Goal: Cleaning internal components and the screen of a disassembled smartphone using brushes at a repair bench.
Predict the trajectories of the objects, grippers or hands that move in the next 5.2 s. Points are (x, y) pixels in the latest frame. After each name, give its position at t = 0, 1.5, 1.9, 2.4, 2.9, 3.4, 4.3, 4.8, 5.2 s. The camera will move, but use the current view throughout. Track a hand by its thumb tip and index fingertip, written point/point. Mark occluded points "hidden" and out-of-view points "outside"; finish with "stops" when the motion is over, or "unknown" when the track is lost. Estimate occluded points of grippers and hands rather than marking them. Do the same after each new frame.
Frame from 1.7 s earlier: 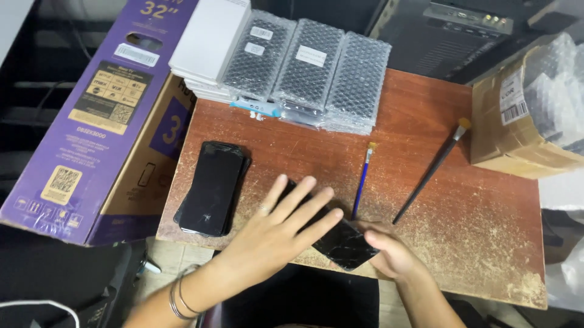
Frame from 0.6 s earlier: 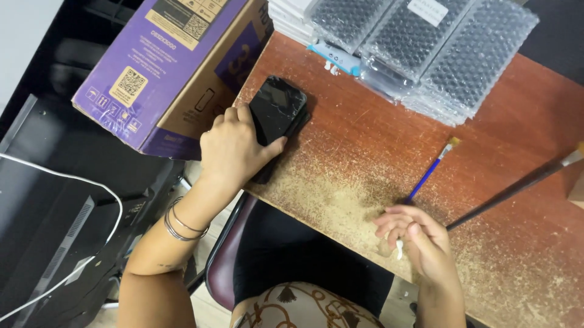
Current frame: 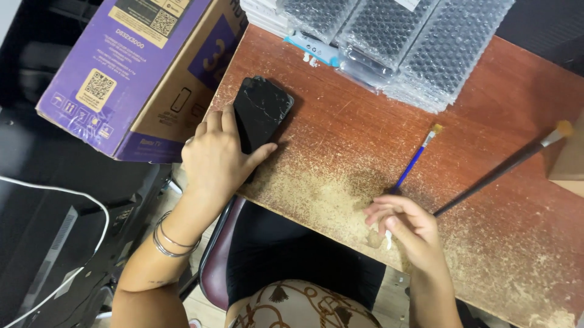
cracked black phone screen: (255, 120) (244, 133) stops
phone screen assembly with orange flex cable: hidden hidden hidden hidden hidden hidden (257, 13) (203, 29) (191, 27)
bubble wrap sleeve: hidden hidden hidden hidden hidden hidden (276, 73) (260, 69) (274, 45)
left hand: (276, 148)/(227, 109) (186, 180)/(192, 178) (176, 181)/(182, 178) (158, 167)/(164, 163) (297, 62)/(312, 45) (306, 47)/(307, 54) (198, 7)/outside (120, 36)/(109, 34) (133, 71)/(129, 65)
right hand: (387, 217)/(375, 201) (375, 52)/(378, 18) (305, 57)/outside (331, 24)/outside (337, 28)/outside (332, 27)/outside (329, 55)/outside (283, 107)/(291, 16) (319, 64)/outside

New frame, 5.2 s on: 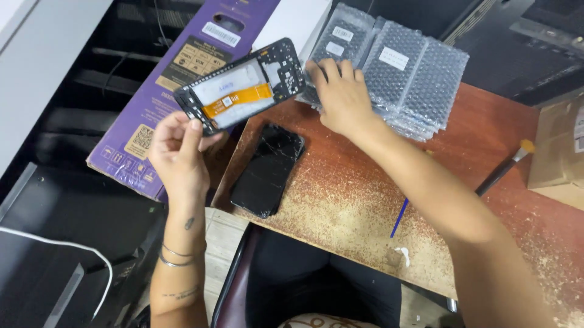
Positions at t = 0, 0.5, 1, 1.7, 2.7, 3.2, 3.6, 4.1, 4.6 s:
phone screen assembly with orange flex cable: (240, 87) (313, 137) (400, 178) (395, 191) (363, 212) (355, 208) (354, 205) (351, 204) (359, 207)
small blue-handled brush: (403, 208) (403, 208) (403, 208) (403, 208) (418, 186) (411, 236) (376, 263) (388, 270) (469, 232)
left hand: (196, 121)/(191, 117) (266, 172)/(257, 163) (402, 191)/(395, 172) (352, 184)/(342, 169) (376, 221)/(376, 203) (365, 214)/(373, 199) (365, 210)/(371, 193) (363, 209)/(370, 194) (375, 219)/(379, 196)
right hand: (327, 109)/(310, 62) (373, 122)/(360, 106) (429, 201)/(436, 187) (441, 201)/(430, 190) (418, 209)/(430, 183) (427, 215)/(412, 202) (375, 238)/(367, 230) (385, 255)/(379, 254) (423, 225)/(430, 218)

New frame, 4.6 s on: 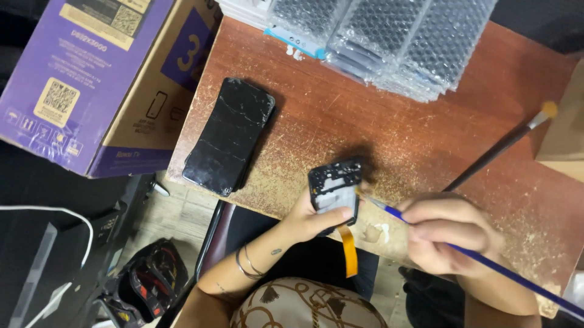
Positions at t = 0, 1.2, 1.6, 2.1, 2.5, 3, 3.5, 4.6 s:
phone screen assembly with orange flex cable: (335, 195) (341, 202) (379, 209) (387, 214) (395, 215) (399, 207) (406, 214) (410, 225)
small blue-handled brush: (465, 251) (462, 273) (518, 325) (571, 325) outside (577, 323) outside outside
left hand: (352, 211)/(361, 182) (361, 216)/(368, 191) (403, 234)/(406, 200) (413, 240)/(403, 195) (421, 239)/(409, 193) (420, 226)/(413, 185) (397, 223)/(408, 189) (395, 231)/(410, 201)
right hand: (409, 236)/(418, 228) (414, 228)/(416, 237) (456, 285)/(471, 285) (493, 283)/(517, 288) (539, 282)/(563, 286) (525, 293)/(551, 294) (568, 309)/outside (583, 288)/outside

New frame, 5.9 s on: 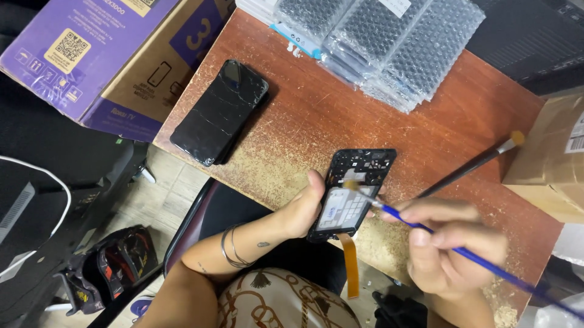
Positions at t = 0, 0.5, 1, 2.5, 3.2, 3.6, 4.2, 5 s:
phone screen assembly with orange flex cable: (352, 195) (352, 203) (356, 205) stops
small blue-handled brush: (456, 248) (449, 252) (451, 253) (469, 233) (480, 237) (455, 240) (487, 247) (457, 255)
left hand: (312, 174)/(377, 188) (310, 173)/(379, 208) (313, 171)/(384, 212) (318, 170)/(388, 202) (317, 170)/(389, 199) (328, 174)/(385, 220) (317, 168)/(388, 192) (321, 174)/(382, 209)
right hand: (416, 233)/(429, 237) (415, 234)/(436, 239) (426, 245)/(439, 247) (436, 218)/(456, 226) (447, 225)/(468, 232) (417, 230)/(426, 232) (462, 235)/(484, 248) (423, 237)/(437, 240)

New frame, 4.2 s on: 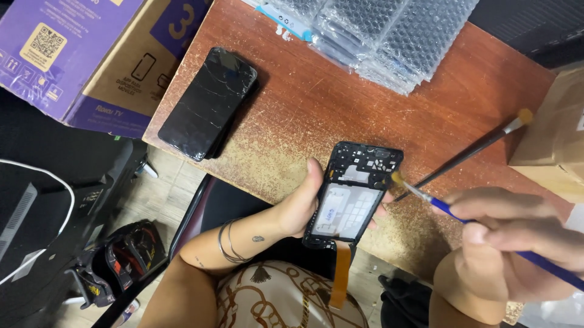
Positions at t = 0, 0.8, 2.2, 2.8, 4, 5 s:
phone screen assembly with orange flex cable: (353, 196) (356, 198) (362, 184) (367, 174) (341, 155) (345, 154)
small blue-handled brush: (493, 239) (460, 249) (400, 241) (417, 238) (375, 224) (371, 222)
left hand: (311, 160)/(387, 181) (315, 165)/(382, 200) (321, 141)/(397, 173) (326, 136)/(401, 162) (285, 142)/(377, 136) (291, 135)/(379, 133)
right hand: (466, 227)/(490, 240) (424, 231)/(438, 233) (390, 252)/(389, 242) (404, 260)/(402, 243) (378, 234)/(370, 199) (376, 230)/(369, 198)

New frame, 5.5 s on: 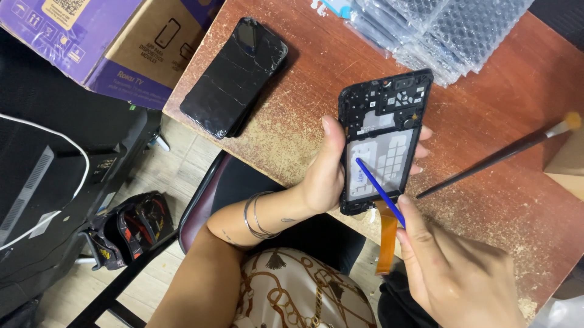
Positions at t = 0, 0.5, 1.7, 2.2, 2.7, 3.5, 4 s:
phone screen assembly with orange flex cable: (383, 143) (385, 142) (391, 146) (403, 155) (413, 159) (385, 139) (385, 146)
small blue-handled brush: (406, 225) (405, 221) (491, 251) (461, 237) (471, 242) (451, 256) (433, 230)
left hand: (329, 119)/(420, 126) (332, 124)/(421, 123) (337, 106)/(423, 135) (355, 121)/(424, 150) (372, 132)/(435, 153) (340, 124)/(413, 123) (337, 116)/(409, 139)
right hand: (407, 231)/(406, 196) (407, 227)/(403, 194) (446, 251)/(453, 241) (420, 231)/(428, 226) (414, 227)/(414, 232) (410, 230)/(420, 229) (415, 220)/(412, 212)

